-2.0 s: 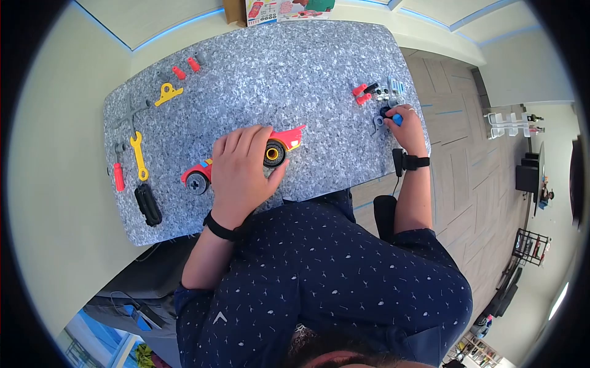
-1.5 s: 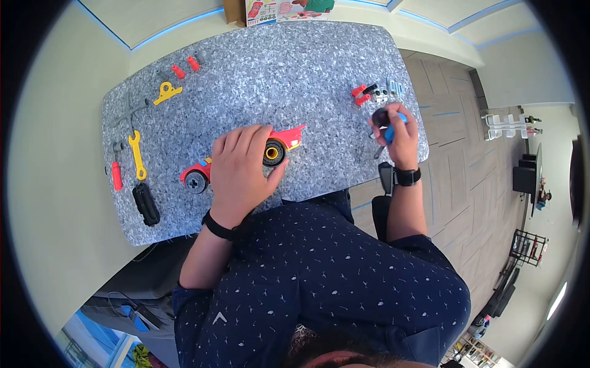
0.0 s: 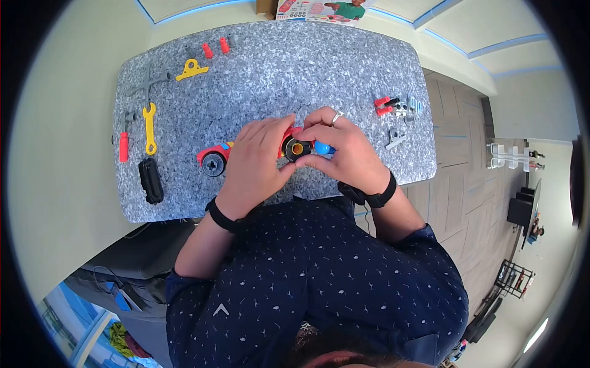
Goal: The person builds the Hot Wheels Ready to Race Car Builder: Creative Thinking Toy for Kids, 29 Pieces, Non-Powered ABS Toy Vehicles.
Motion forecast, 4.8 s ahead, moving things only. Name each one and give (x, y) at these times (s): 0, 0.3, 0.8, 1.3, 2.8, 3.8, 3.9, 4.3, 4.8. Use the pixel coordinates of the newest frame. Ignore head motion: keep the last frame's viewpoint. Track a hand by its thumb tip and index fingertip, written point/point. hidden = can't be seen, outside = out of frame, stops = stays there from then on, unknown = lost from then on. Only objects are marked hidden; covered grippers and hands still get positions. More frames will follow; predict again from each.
red and yellow toy car: (226, 151) (227, 149) (274, 148) (274, 146) (269, 150) (270, 145) (270, 144) (270, 147) (272, 150)
blue-handled screwdriver: (323, 147) (323, 152) (411, 111) (431, 109) (335, 141) (349, 147) (333, 143) (314, 135) (319, 135)
black screw: (393, 102) (393, 102) (393, 102) (406, 88) (289, 136) (301, 145) hidden hidden hidden
left hand: (296, 161)/(294, 117) (294, 160)/(295, 119) (300, 165)/(300, 129) (307, 168)/(302, 126) (296, 146)/(291, 124) (300, 156)/(294, 141) (300, 157)/(296, 136) (307, 156)/(298, 135) (300, 149)/(302, 134)
right hand: (303, 162)/(299, 139) (303, 162)/(296, 137) (397, 101)/(403, 91) (411, 99)/(415, 89) (304, 145)/(306, 133) (381, 142)/(335, 143) (355, 139)/(313, 140) (315, 155)/(295, 140) (311, 144)/(303, 117)

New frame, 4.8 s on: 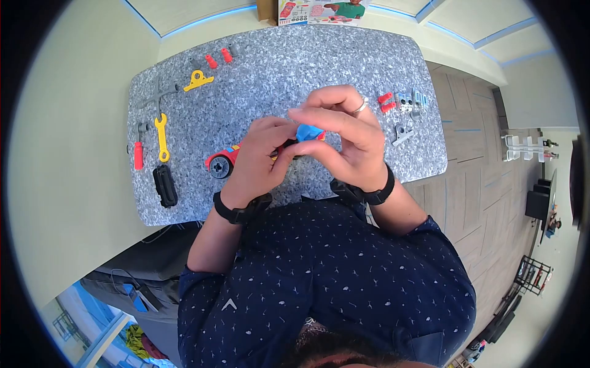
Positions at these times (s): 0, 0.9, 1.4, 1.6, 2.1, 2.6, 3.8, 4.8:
red and yellow toy car: (274, 152) (274, 147) (273, 148) (273, 149) (276, 149) (271, 151) (293, 139) (293, 138)
blue-handled screwdriver: (308, 133) (301, 134) (303, 129) (300, 131) (301, 137) (337, 142) (378, 126) (409, 96)
black toy wheel: hidden hidden hidden hidden hidden (299, 151) (322, 160) (323, 160)
chrome engine with two holes: (405, 102) (405, 102) (405, 102) (405, 102) (405, 102) (405, 102) (405, 102) (387, 90)
left hand: (300, 149)/(300, 135) (301, 145)/(296, 122) (299, 144)/(298, 119) (298, 150)/(296, 123) (299, 150)/(295, 131) (310, 164)/(311, 128) (266, 170)/(252, 143) (262, 173)/(240, 130)
right hand: (303, 143)/(290, 117) (290, 144)/(272, 114) (293, 143)/(283, 108) (289, 148)/(280, 116) (290, 154)/(279, 118) (321, 156)/(312, 129) (365, 129)/(365, 110) (390, 101)/(393, 80)

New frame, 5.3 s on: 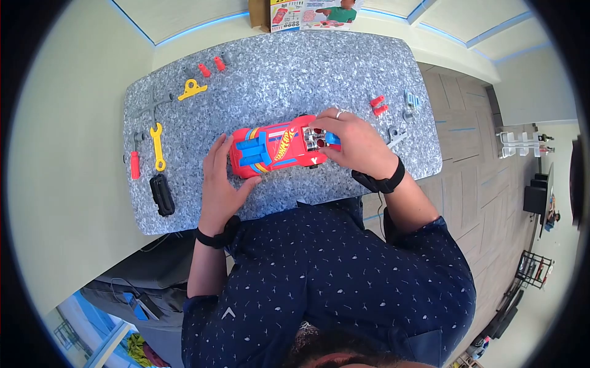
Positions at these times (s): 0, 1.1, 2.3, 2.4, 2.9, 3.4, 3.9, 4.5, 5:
red and yellow toy car: (285, 145) (289, 143) (288, 145) (288, 145) (290, 144) (290, 144) (300, 149) stops
blue-handled screwdriver: (332, 139) hidden (341, 136) (348, 135) (382, 120) (403, 116) (382, 118) (386, 119) (350, 110)
chrome hood piece with pipes: (412, 100) (413, 98) (257, 151) (254, 152) (256, 150) stops
red screw: (381, 110) (381, 110) (381, 110) (381, 110) (381, 110) (381, 110) (343, 113) (312, 127) (316, 129)
left hand: (257, 180)/(231, 138) (257, 176)/(231, 137) (256, 166)/(256, 134) (255, 167)/(255, 134) (254, 163)/(256, 152) (246, 161)/(249, 152) (288, 151)/(287, 124) (320, 133)/(324, 115) (327, 138)/(322, 120)
right hand: (326, 147)/(313, 126) (404, 103)/(422, 106) (321, 144)/(325, 111) (328, 142)/(334, 111) (363, 119)/(370, 102) (388, 114)/(396, 108) (356, 119)/(356, 113) (416, 103)/(383, 91) (376, 92)/(342, 84)

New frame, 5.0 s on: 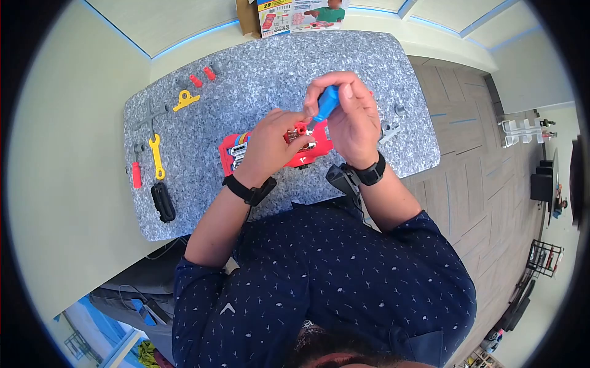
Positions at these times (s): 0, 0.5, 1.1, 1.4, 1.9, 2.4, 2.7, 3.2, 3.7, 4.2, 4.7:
blue-handled screwdriver: (324, 107) (303, 116) (301, 113) (301, 111) (293, 113) (306, 115) (387, 78) (346, 102) (352, 115) (311, 129) (306, 135)
red screw: (366, 96) (366, 96) (366, 96) (366, 96) (366, 96) (366, 96) (366, 96) (309, 108) (307, 143) hidden hidden
left hand: (313, 137)/(306, 120) (303, 134)/(297, 125) (301, 131)/(305, 108) (299, 128)/(301, 94) (303, 129)/(307, 103) (305, 133)/(309, 118) (304, 135)/(315, 104) (302, 121)/(300, 92) (306, 150)/(313, 133) (307, 149)/(302, 136) (304, 146)/(306, 129)
right hand: (349, 86)/(314, 82) (308, 113)/(290, 101) (298, 123)/(297, 102) (301, 120)/(297, 99) (306, 121)/(296, 101) (311, 114)/(302, 99) (372, 81)/(378, 70) (322, 109)/(321, 103) (378, 94)/(342, 94) (324, 120)/(297, 116) (304, 145)/(297, 116)

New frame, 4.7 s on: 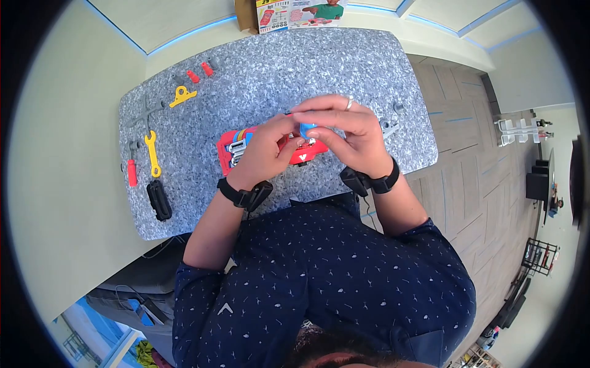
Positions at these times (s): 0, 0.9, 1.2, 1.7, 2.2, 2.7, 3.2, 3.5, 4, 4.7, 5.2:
red and yellow toy car: (278, 145) (278, 145) (278, 145) (278, 145) (278, 145) (285, 139) (249, 108) (226, 117) (225, 129) (227, 131) (213, 131)
blue-handled screwdriver: (308, 132) (313, 127) (314, 126) (316, 128) (335, 117) (402, 131) (389, 126) (315, 155) (302, 155) (303, 155) (301, 150)
black toy wheel: (302, 164) (302, 164) (302, 164) (302, 164) (302, 164) (302, 164) (253, 112) (194, 109) (197, 117) (201, 116) (186, 127)
black screw: hidden hidden hidden hidden hidden hidden (251, 113) (188, 115) hidden hidden hidden
chrome engine with two holes: (304, 137) (304, 137) (304, 137) (304, 137) (304, 137) (304, 137) (230, 81) hidden hidden hidden hidden
chrome bumper: (389, 130) (389, 130) (389, 130) (389, 130) (389, 130) (389, 129) (375, 122) (285, 170) (271, 173) (281, 167) (278, 157)
left hand: (304, 143)/(306, 126) (299, 141)/(305, 125) (305, 143)/(308, 125) (306, 142)/(308, 131) (306, 145)/(310, 127) (262, 179)/(258, 121) (250, 152)/(234, 113) (219, 147)/(241, 119) (232, 153)/(250, 117) (232, 150)/(252, 128) (234, 151)/(238, 125)
right hand: (305, 142)/(299, 113) (302, 146)/(308, 117) (304, 142)/(306, 117) (306, 140)/(303, 118) (332, 118)/(332, 98) (391, 136)/(395, 121) (372, 132)/(376, 122) (290, 172)/(292, 158) (271, 181)/(292, 132) (274, 181)/(283, 135) (274, 161)/(286, 134)

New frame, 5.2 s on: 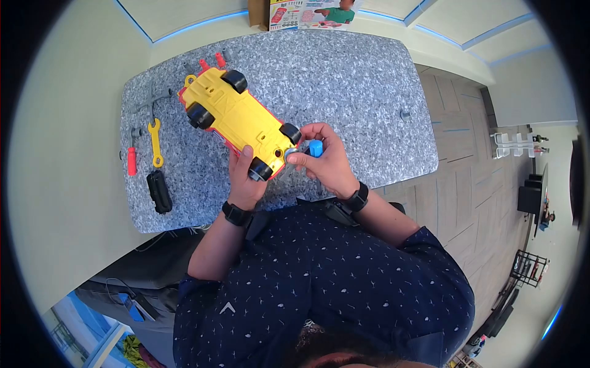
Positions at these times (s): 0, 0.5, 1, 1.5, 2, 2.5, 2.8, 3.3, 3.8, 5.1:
blue-handled screwdriver: (314, 149) (309, 150) (401, 134) (357, 133) (314, 154) (317, 147) (313, 141) (314, 146) (313, 154) (312, 159)
black toy wheel: (200, 116) (203, 118) (202, 112) (204, 112) (204, 109) (205, 108) (207, 107) (208, 107) (222, 108) (217, 110)
black screw: hidden hidden hidden hidden (198, 114) (200, 112) (202, 111) (204, 110) (219, 112) (213, 115)
chrome bumper: (291, 155) (286, 158) (283, 159) (283, 158) (277, 157) stops
gray screw: (404, 114) (404, 114) (404, 114) (333, 131) (282, 160) (279, 152) stops
left hand: (249, 144)/(252, 119) (249, 149)/(251, 122) (237, 147)/(249, 124) (244, 146)/(247, 123) (244, 146)/(247, 122) (250, 147)/(241, 121) (244, 144)/(239, 121) (248, 144)/(237, 120) (265, 150)/(231, 118) (249, 149)/(231, 121)
right hand: (288, 158)/(300, 132) (285, 159)/(294, 134) (386, 130)/(401, 116) (335, 135)/(328, 127) (291, 163)/(294, 162) (317, 134)/(314, 122) (326, 138)/(325, 125) (318, 151)/(321, 136) (310, 158)/(316, 131) (307, 167)/(310, 153)

